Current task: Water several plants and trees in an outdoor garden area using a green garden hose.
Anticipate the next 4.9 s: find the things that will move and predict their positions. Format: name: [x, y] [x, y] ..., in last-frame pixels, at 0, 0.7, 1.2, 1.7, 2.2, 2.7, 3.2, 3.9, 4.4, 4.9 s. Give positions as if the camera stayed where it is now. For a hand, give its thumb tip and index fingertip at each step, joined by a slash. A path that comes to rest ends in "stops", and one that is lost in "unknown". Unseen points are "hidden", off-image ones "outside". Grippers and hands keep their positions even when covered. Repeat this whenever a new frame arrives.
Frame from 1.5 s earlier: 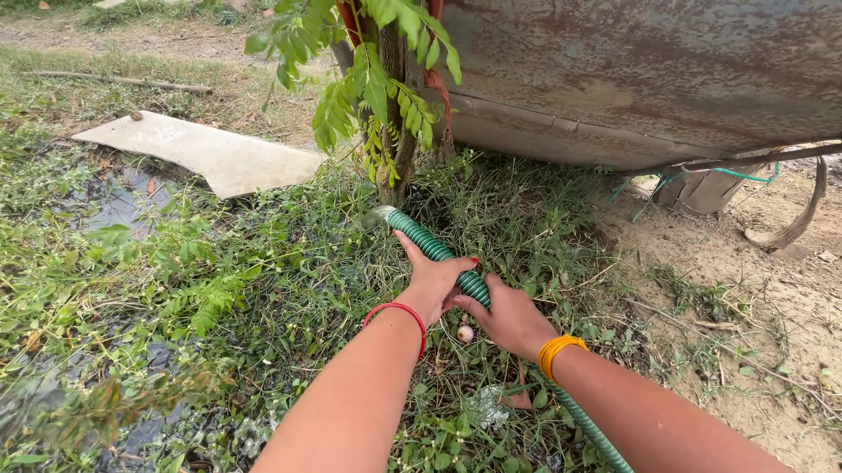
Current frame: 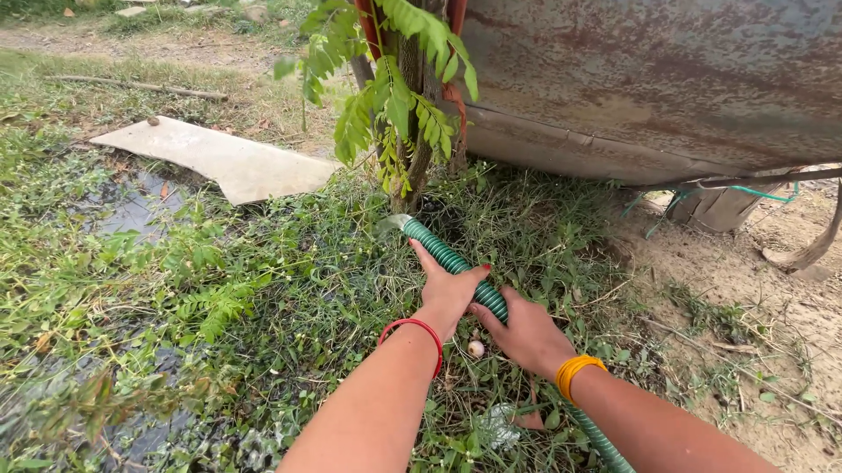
green ribbed garden hose: [476, 284] [454, 280] [423, 328] [476, 268] outside hidden hidden hidden hidden hidden
left hand: [487, 271]/[404, 244] [474, 278]/[387, 257] [450, 292]/[334, 278] [537, 205]/[342, 179] unknown
right hand: [474, 311]/[497, 309] [482, 341]/[493, 320] [478, 412]/[501, 417] [605, 454]/[630, 459] unknown

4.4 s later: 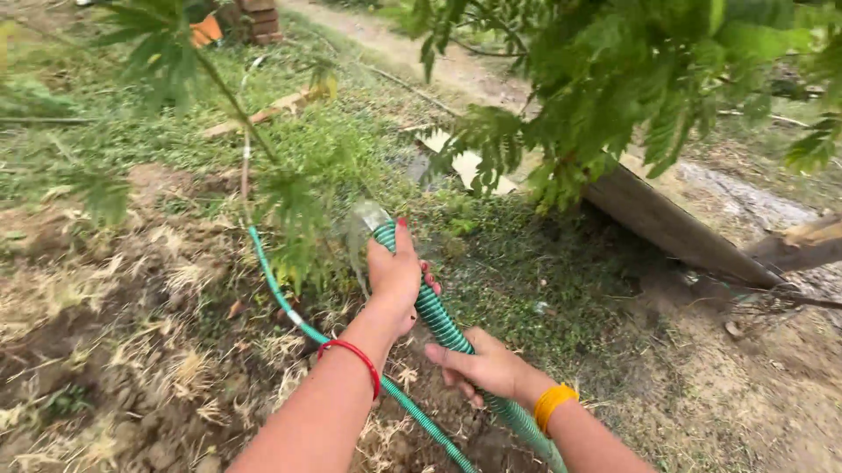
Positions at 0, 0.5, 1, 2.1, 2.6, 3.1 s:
green ribbed garden hose: [430, 307] [290, 292] [184, 303] [130, 264] [9, 268] outside
left hand: [404, 227]/[404, 243] [271, 232]/[279, 255] [168, 251]/[183, 269] [101, 214]/[106, 223] outside outside
right hand: [427, 353]/[455, 379] [272, 301]/[278, 316] [164, 304]/[174, 321] [114, 273]/[122, 282] [0, 278]/[10, 290] outside

